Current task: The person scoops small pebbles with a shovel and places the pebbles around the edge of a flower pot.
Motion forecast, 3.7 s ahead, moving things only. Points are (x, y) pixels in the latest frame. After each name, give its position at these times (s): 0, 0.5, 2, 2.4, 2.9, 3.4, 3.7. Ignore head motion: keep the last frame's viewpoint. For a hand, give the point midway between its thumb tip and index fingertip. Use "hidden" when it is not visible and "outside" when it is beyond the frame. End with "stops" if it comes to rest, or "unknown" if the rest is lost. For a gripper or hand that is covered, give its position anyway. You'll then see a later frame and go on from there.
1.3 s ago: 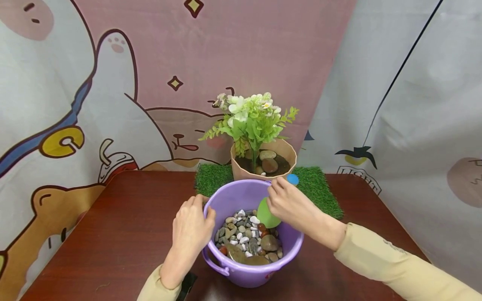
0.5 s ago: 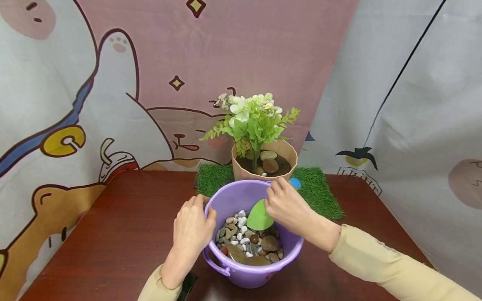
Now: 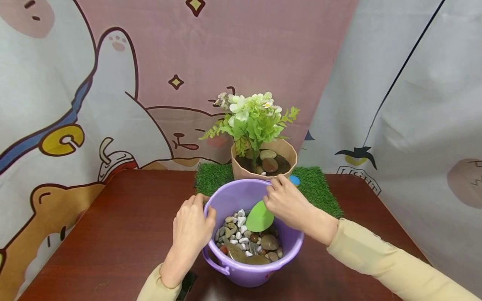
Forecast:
green toy shovel with yellow and blue handle: (261, 215) (260, 215) (250, 216) (248, 219) (243, 224) stops
scoopful of white, tan and gray pebbles: hidden hidden (231, 221) (229, 224) (225, 230) (225, 232) (228, 235)
right hand: (279, 200) (274, 199) (269, 204) (264, 204) (261, 208) (259, 211) (263, 209)

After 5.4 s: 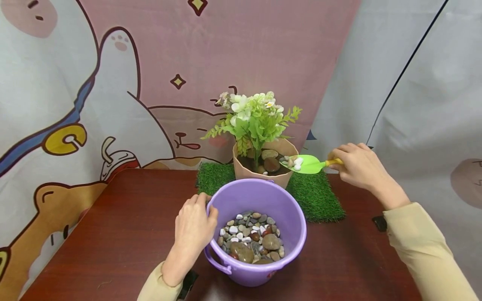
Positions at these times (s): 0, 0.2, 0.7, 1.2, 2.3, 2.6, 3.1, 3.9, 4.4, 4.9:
green toy shovel with yellow and blue handle: (310, 165) (312, 162) (315, 157) (315, 152) (308, 144) (306, 147) (302, 154) (264, 213) (260, 225) (258, 229)
scoopful of white, tan and gray pebbles: (291, 162) (295, 160) (299, 154) (299, 152) (283, 166) stops
right hand: (335, 164) (337, 161) (339, 158) (339, 152) (338, 146) (337, 150) (336, 154) (285, 195) (273, 204) (274, 207)

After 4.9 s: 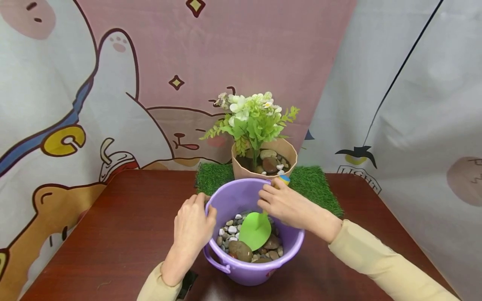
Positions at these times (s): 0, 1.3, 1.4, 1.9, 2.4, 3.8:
green toy shovel with yellow and blue handle: (257, 228) (249, 229) (247, 228) (245, 222) (262, 206) (291, 158)
large smooth brown stone: (240, 251) (234, 238) (233, 236) (232, 227) (247, 210) (270, 167)
right hand: (272, 206) (266, 213) (266, 212) (267, 208) (285, 195) (323, 153)

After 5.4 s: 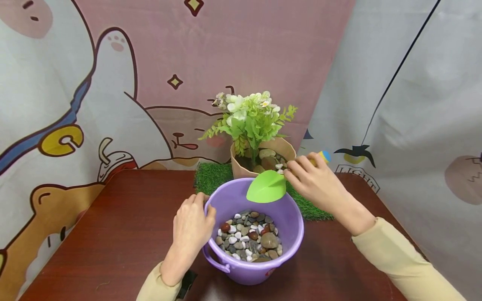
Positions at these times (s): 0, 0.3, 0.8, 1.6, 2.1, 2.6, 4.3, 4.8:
green toy shovel with yellow and blue handle: (269, 186) (263, 198) (259, 213) (252, 221) (252, 220) (250, 218) (242, 224) (237, 223)
right hand: (298, 171) (283, 183) (272, 197) (268, 203) (269, 202) (268, 201) (264, 206) (261, 207)

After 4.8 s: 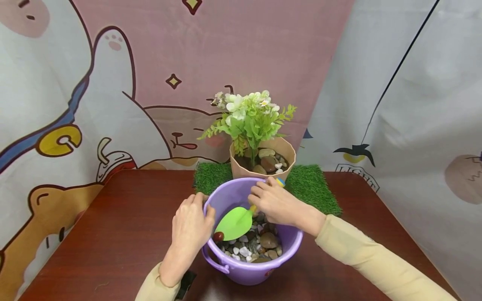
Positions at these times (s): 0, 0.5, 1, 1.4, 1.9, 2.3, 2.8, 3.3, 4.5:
green toy shovel with yellow and blue handle: (236, 223) (238, 224) (242, 217) (257, 201) (273, 173) (278, 161) (278, 158) (267, 171) (252, 227)
small red pebble: (218, 237) (217, 236) (221, 227) (237, 207) (253, 174) (257, 163) hidden hidden hidden
right hand: (260, 207) (260, 209) (268, 204) (285, 190) (302, 167) (309, 155) (314, 154) (302, 164) (265, 210)

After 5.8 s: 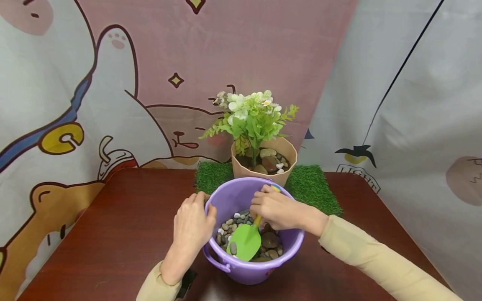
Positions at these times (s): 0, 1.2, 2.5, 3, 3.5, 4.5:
green toy shovel with yellow and blue handle: (246, 240) (244, 218) (272, 166) (273, 163) (273, 161) (266, 162)
small scoopful of gray and white pebbles: (231, 248) (227, 225) (267, 167) (267, 164) (265, 163) hidden
right hand: (261, 222) (269, 204) (299, 163) (300, 160) (302, 156) (294, 159)

